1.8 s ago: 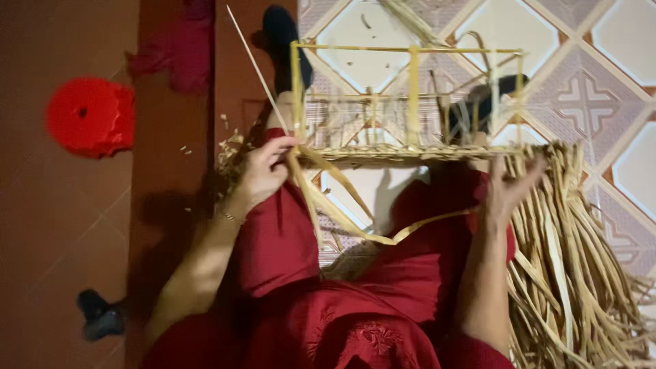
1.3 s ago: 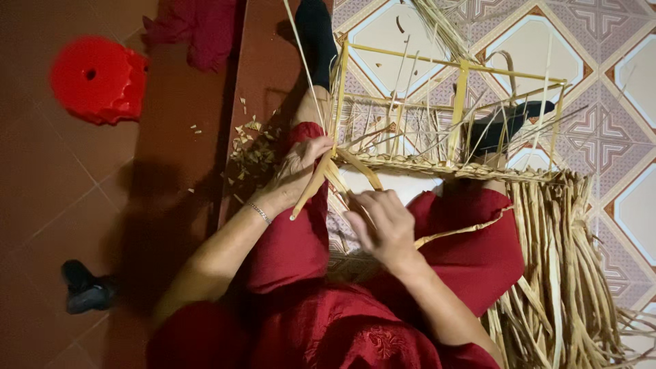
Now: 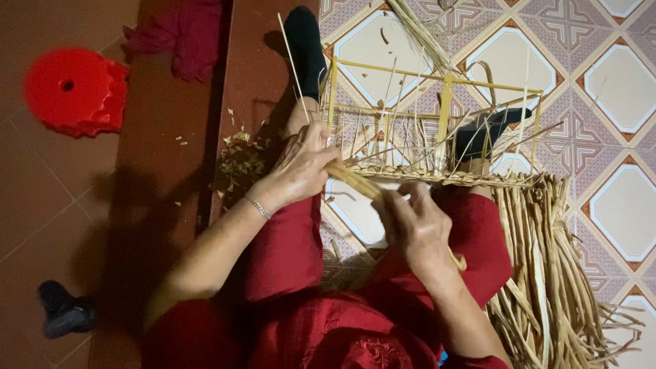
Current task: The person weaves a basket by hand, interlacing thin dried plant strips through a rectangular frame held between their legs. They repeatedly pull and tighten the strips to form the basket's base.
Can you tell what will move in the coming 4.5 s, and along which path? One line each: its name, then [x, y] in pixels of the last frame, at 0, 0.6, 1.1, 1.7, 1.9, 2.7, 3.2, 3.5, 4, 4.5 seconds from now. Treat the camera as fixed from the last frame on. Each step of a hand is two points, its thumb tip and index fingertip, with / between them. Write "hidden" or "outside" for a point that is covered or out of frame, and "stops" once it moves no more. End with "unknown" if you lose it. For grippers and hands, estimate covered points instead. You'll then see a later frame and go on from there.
left hand: [324, 168]/[335, 165] [325, 174]/[342, 171] [334, 168]/[348, 158] [348, 178]/[349, 161] [346, 177]/[342, 172] [343, 148]/[348, 130] [346, 154]/[348, 141] [331, 150]/[324, 143] [320, 169]/[319, 168] [324, 164]/[323, 160]
right hand: [378, 201]/[388, 191] [369, 214]/[379, 204] [391, 187]/[395, 173] [410, 171]/[415, 173] [380, 188]/[394, 174] [377, 187]/[388, 177] [359, 184]/[362, 171] [367, 159]/[372, 156] [365, 167]/[373, 164] [372, 166]/[378, 167]

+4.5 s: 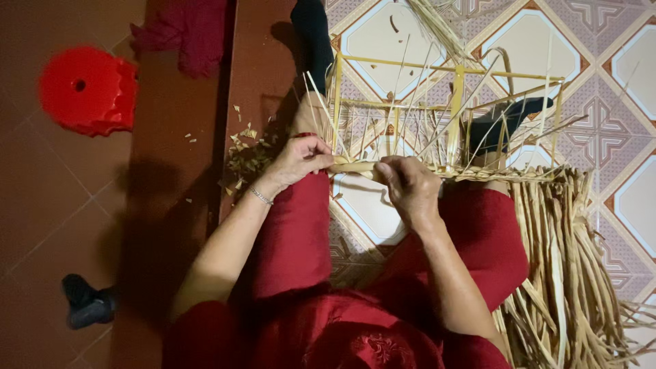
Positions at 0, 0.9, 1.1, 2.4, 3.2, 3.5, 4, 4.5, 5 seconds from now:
left hand: [332, 160]/[331, 156] [361, 178]/[373, 163] [372, 165]/[368, 163] [369, 150]/[364, 145] [368, 150]/[375, 140] [365, 173]/[372, 158] [383, 184]/[376, 168] [374, 173]/[366, 178] [374, 150]/[370, 146]
right hand: [380, 163]/[386, 164] [379, 183]/[372, 164] [389, 178]/[387, 164] [390, 173]/[409, 181] [409, 164]/[427, 171] [426, 176]/[439, 168] [424, 184]/[430, 185] [395, 166]/[420, 172] [395, 177]/[406, 182]

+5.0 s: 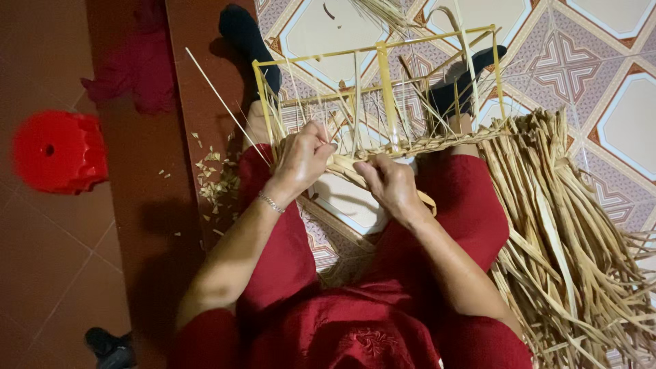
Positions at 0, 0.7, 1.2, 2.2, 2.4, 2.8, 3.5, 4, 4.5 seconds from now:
rectangular wire-frame woven basket: [379, 107] [378, 108] [380, 109] [372, 115] [367, 107] [367, 112] [376, 104] stops
dried plant strip: hidden hidden hidden hidden hidden hidden [449, 165] [429, 177] [431, 184]
left hand: [330, 145]/[325, 142] [330, 156]/[348, 146] [345, 172]/[344, 159] [336, 144]/[336, 146] [327, 145]/[327, 139] [329, 147]/[326, 135] [348, 167]/[339, 156] [340, 167]/[337, 168] [336, 141]/[332, 138]
right hand: [356, 167]/[369, 168] [370, 173]/[363, 165] [362, 163]/[371, 158] [400, 176]/[406, 179] [472, 169]/[467, 176] [491, 185]/[499, 187] [453, 185]/[461, 161] [350, 160]/[361, 155] [368, 156]/[373, 152]

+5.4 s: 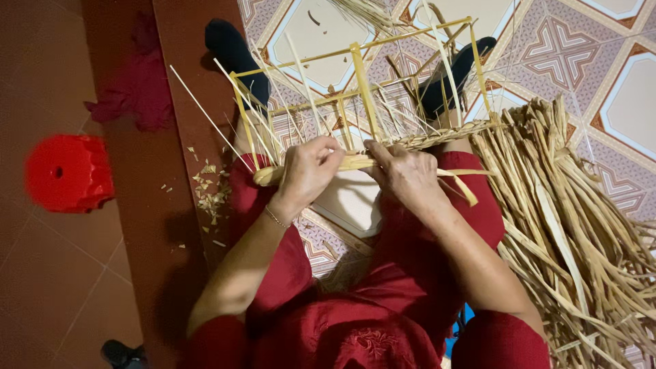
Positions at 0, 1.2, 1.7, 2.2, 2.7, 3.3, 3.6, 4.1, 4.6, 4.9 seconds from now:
dried plant strip: [436, 172] [457, 192] [456, 208] hidden hidden hidden hidden hidden hidden hidden
left hand: [337, 155]/[338, 152] [351, 169]/[346, 164] [339, 141]/[337, 139] [348, 141]/[339, 104] [356, 136]/[349, 138] [343, 183]/[365, 153] [353, 171]/[355, 162] [352, 175]/[360, 143] [353, 170]/[356, 162] [361, 149]/[356, 142]
right hand: [370, 168]/[367, 141] [366, 169]/[384, 154] [369, 165]/[384, 166] [480, 174]/[504, 177] [393, 181]/[393, 165] [383, 194]/[380, 179] [395, 171]/[392, 161] [394, 188]/[396, 182] [368, 156]/[392, 151] [364, 146]/[394, 145]

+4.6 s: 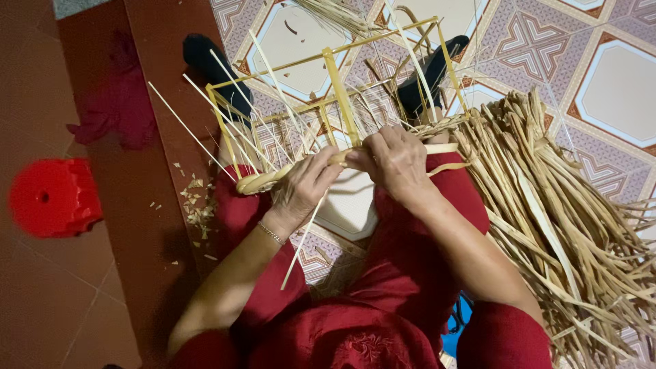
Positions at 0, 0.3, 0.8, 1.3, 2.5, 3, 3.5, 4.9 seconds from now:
left hand: [336, 171]/[338, 162] [342, 149]/[337, 142] [338, 139]/[336, 120] [342, 140]/[353, 123] [342, 142]/[342, 147] [352, 152]/[345, 148] [340, 160]/[339, 139] [215, 158]/[223, 155]
right hand: [349, 156]/[373, 149] [345, 146]/[375, 142] [377, 165]/[394, 155] [454, 172]/[468, 167] [358, 113]/[348, 98] [361, 117]/[363, 109] [377, 162]/[381, 160] [399, 190]/[397, 174]

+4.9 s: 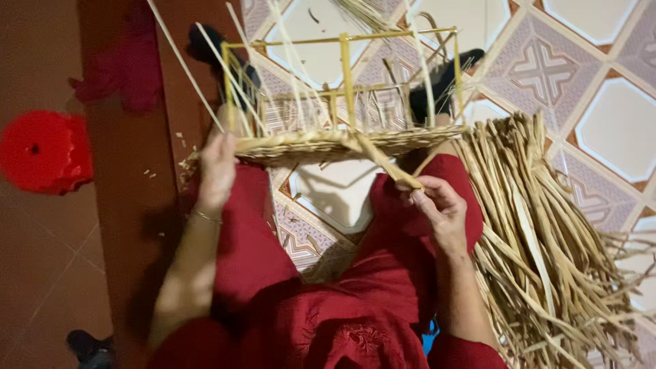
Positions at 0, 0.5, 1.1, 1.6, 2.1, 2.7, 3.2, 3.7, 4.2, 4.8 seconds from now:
rectangular wire-frame woven basket: [344, 100] [321, 96] [336, 94] [334, 96] [336, 96] [336, 95] [338, 95] [335, 97] [335, 94] [337, 92]
left hand: [230, 136]/[238, 135] [202, 122]/[216, 131] [314, 140]/[319, 134] [334, 149]/[343, 137] [358, 166]/[349, 149] [349, 140]/[349, 125] [355, 124]/[344, 81] [354, 130]/[355, 117] [359, 130]/[368, 125] [374, 162]/[367, 145]
right hand: [415, 192]/[414, 176] [445, 165]/[444, 167] [389, 188]/[400, 167] [374, 163]/[376, 147] [380, 155]/[384, 152] [363, 138]/[389, 141] [378, 159]/[388, 147] [382, 151]/[390, 125] [378, 176]/[389, 163] [403, 140]/[413, 139]

